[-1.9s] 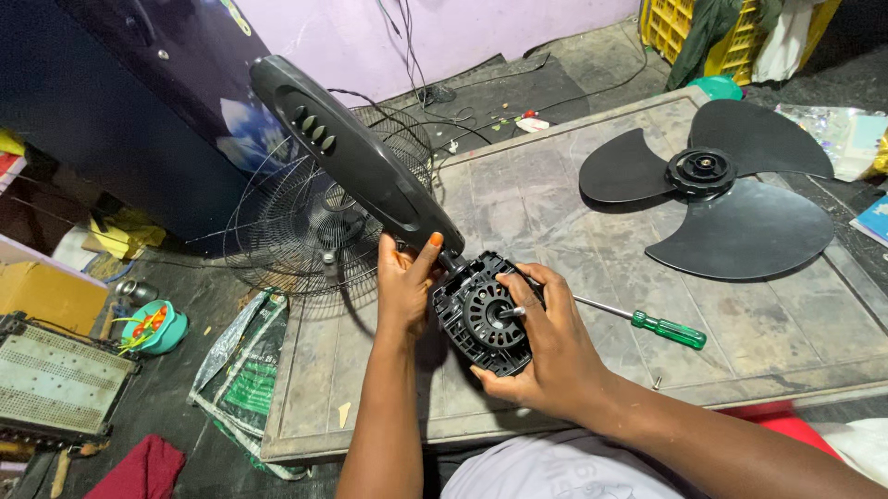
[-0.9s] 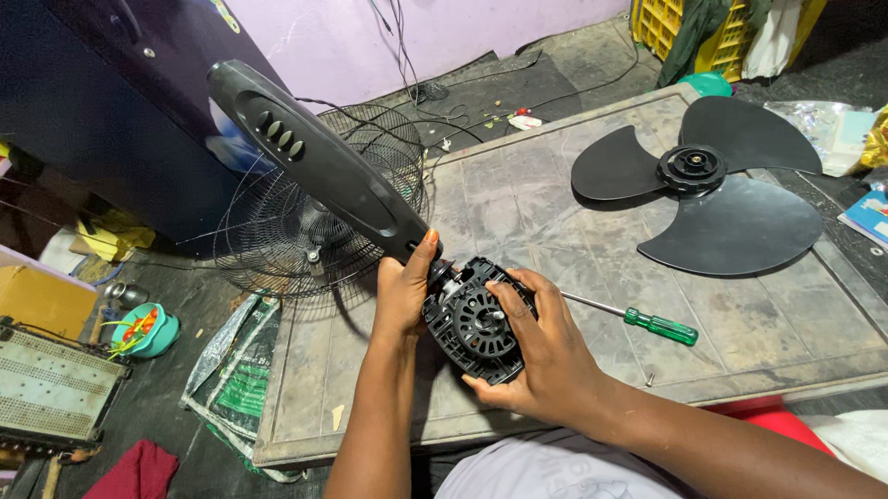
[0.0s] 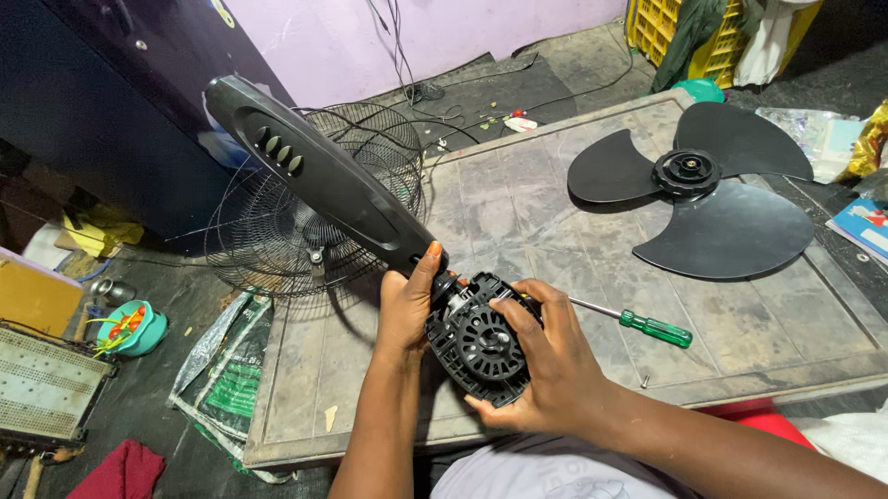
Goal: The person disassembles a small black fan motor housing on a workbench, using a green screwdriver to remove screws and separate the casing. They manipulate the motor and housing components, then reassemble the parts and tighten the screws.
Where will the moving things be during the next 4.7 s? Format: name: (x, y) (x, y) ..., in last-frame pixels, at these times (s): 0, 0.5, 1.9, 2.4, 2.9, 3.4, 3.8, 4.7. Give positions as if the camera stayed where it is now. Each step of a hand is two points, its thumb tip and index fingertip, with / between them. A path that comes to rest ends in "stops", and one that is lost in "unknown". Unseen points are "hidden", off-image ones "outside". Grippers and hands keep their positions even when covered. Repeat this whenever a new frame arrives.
green-handled screwdriver: (627, 319) (627, 319) (627, 319) (634, 318) (750, 241) (624, 336) (590, 332) (474, 312)
right hand: (475, 397)/(498, 298) (478, 403)/(501, 298) (480, 401)/(503, 290) (645, 350)/(647, 314) (817, 232)/(811, 195) (699, 348)/(711, 285) (619, 359)/(644, 289) (454, 296)/(398, 250)

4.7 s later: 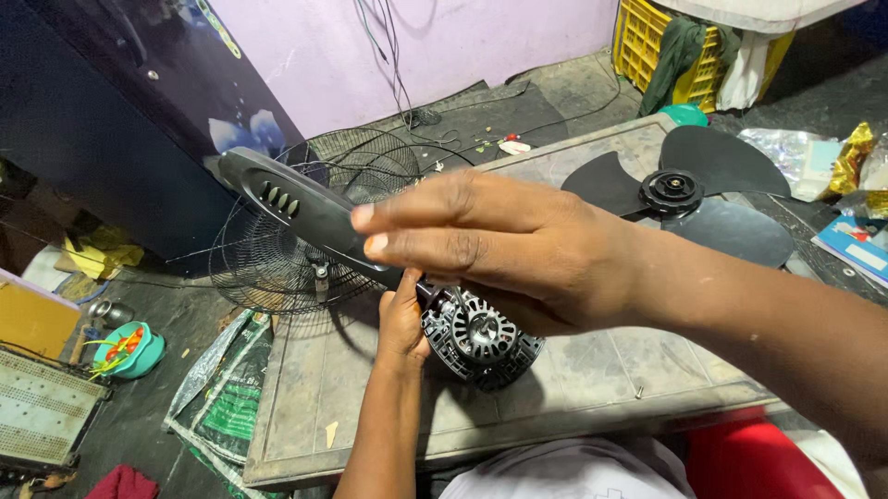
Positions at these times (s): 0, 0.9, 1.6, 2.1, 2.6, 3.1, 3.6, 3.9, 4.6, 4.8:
black fan motor with control column: (369, 255) (376, 249) (361, 243) (338, 220) (340, 220) (363, 236) (375, 240) (376, 240) (367, 233) (378, 240)
green-handled screwdriver: (457, 294) (469, 273) (488, 241) (501, 218) (480, 236) (459, 253) (480, 249) (482, 256) (486, 262) (482, 227)
left hand: (414, 261)/(435, 266) (421, 255)/(434, 266) (416, 264)/(435, 265) (426, 271)/(443, 267) (427, 270)/(444, 264) (421, 268)/(445, 272) (424, 269)/(445, 271) (420, 274)/(441, 271) (433, 273)/(445, 265) (431, 278)/(445, 269)
right hand: (444, 291)/(395, 248) (464, 268)/(461, 230) (433, 255)/(445, 225) (394, 253)/(433, 219) (393, 260)/(425, 226) (404, 257)/(430, 219) (422, 250)/(459, 218) (431, 264)/(468, 227) (423, 271)/(447, 242) (422, 269)/(457, 223)

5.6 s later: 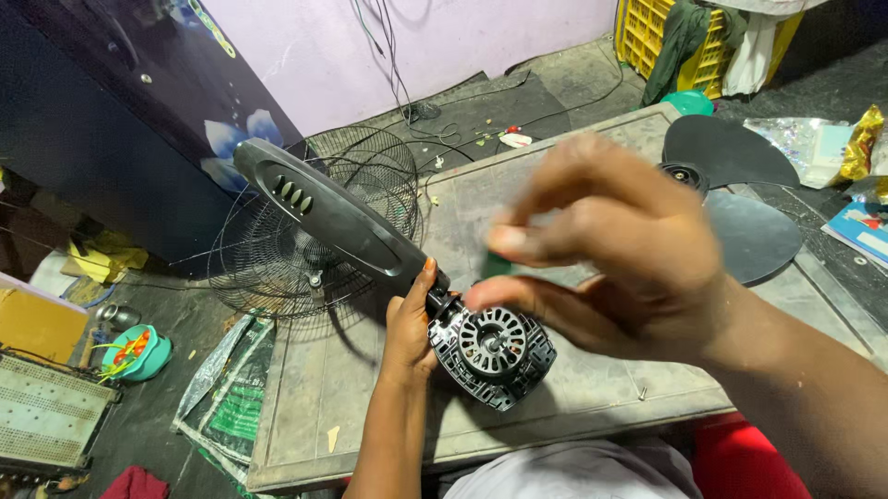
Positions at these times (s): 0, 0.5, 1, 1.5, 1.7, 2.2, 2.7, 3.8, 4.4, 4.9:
black fan motor with control column: (386, 254) (383, 250) (385, 253) (384, 248) (372, 241) (388, 254) (367, 286) (444, 235) (413, 253) (406, 247)
green-handled screwdriver: (495, 266) (487, 259) (479, 252) (424, 228) (402, 194) (407, 198) (418, 191) (601, 336) (605, 331) (646, 293)
left hand: (428, 265)/(445, 285) (426, 270)/(448, 274) (428, 265)/(449, 280) (413, 242)/(424, 249) (407, 228)/(415, 235) (412, 236)/(425, 238) (391, 266)/(408, 272) (473, 257)/(448, 256) (469, 271)/(457, 267) (474, 274)/(461, 263)
right hand: (480, 311)/(489, 254) (466, 310)/(499, 277) (449, 278)/(495, 245) (405, 186)/(433, 175) (385, 150)/(409, 135) (362, 145)/(410, 122) (417, 140)/(413, 123) (630, 371)/(597, 331) (637, 361)/(600, 328) (618, 317)/(635, 291)

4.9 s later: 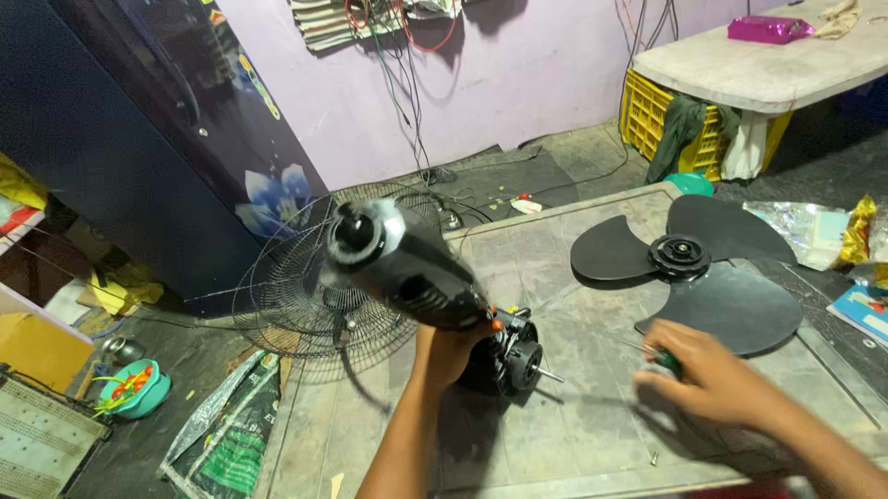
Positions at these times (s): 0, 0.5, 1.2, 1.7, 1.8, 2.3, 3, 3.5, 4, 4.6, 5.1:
black fan motor with control column: (437, 297) (477, 262) (459, 289) (401, 277) (383, 276) (365, 302) (379, 294) stops
green-handled screwdriver: (662, 359) (552, 376) (554, 385) (613, 367) (614, 352) (620, 395) (613, 389) (589, 379) (583, 375) (533, 358) (520, 350)
left hand: (500, 327)/(487, 316) (513, 302)/(484, 303) (512, 314)/(499, 308) (463, 293)/(460, 298) (441, 284)/(453, 295) (400, 294)/(423, 304) (429, 290)/(444, 302) (428, 289)/(439, 301) (431, 286)/(443, 302) (429, 288)/(438, 299) (425, 287)/(437, 298)
right hand: (635, 380)/(651, 356) (532, 393)/(544, 340) (532, 396)/(546, 344) (591, 387)/(591, 352) (614, 380)/(603, 343) (665, 440)/(626, 388) (664, 441)/(619, 391) (639, 424)/(596, 381) (641, 422)/(594, 377) (578, 422)/(592, 405) (568, 384)/(571, 362)

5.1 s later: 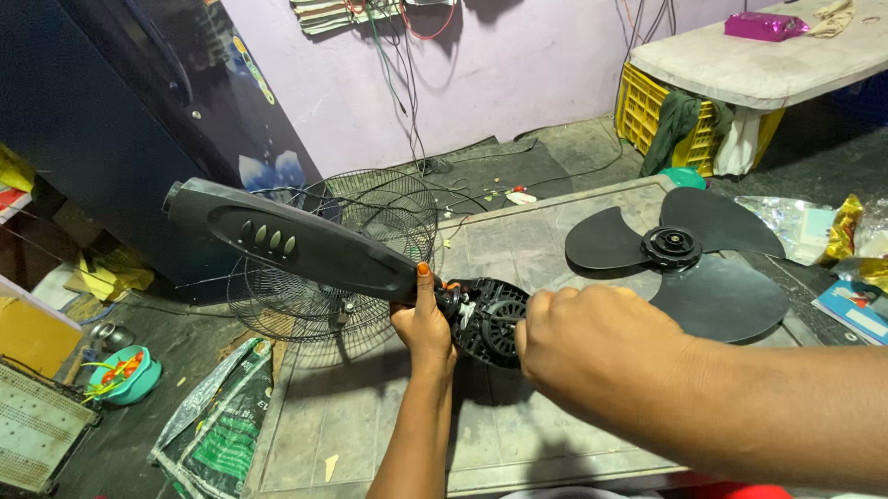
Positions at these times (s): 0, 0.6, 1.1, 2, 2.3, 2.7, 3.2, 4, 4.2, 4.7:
right hand: (562, 363)/(564, 342) (560, 361)/(564, 347) (544, 390)/(545, 366) (544, 369)/(542, 342) (559, 370)/(570, 359) (555, 356)/(554, 332) (557, 364)/(554, 335) (571, 370)/(578, 349) (578, 371)/(596, 363) (572, 362)/(575, 339)

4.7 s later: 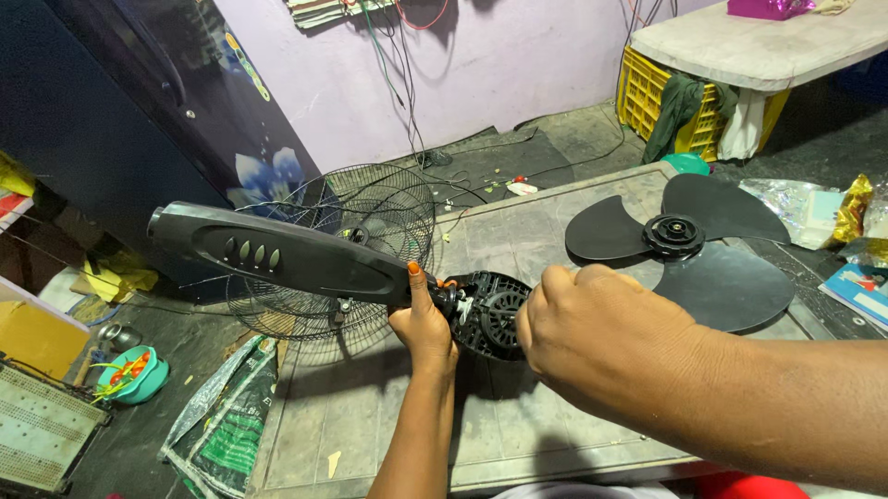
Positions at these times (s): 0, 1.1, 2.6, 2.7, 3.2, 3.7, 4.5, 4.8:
green-handled screwdriver: (515, 315) (519, 318) (543, 313) (559, 304) (568, 338) (516, 349) (513, 368) (514, 366)
left hand: (412, 266)/(430, 283) (411, 263)/(433, 283) (408, 269)/(425, 284) (404, 267)/(424, 283) (393, 271)/(415, 285) (401, 274)/(420, 286) (408, 272)/(425, 286) (411, 272)/(420, 283)
right hand: (565, 355)/(567, 332) (556, 370)/(561, 344) (595, 328)/(594, 309) (622, 319)/(620, 295) (538, 366)/(549, 281) (501, 352)/(511, 289) (500, 361)/(520, 320) (500, 364)/(522, 321)

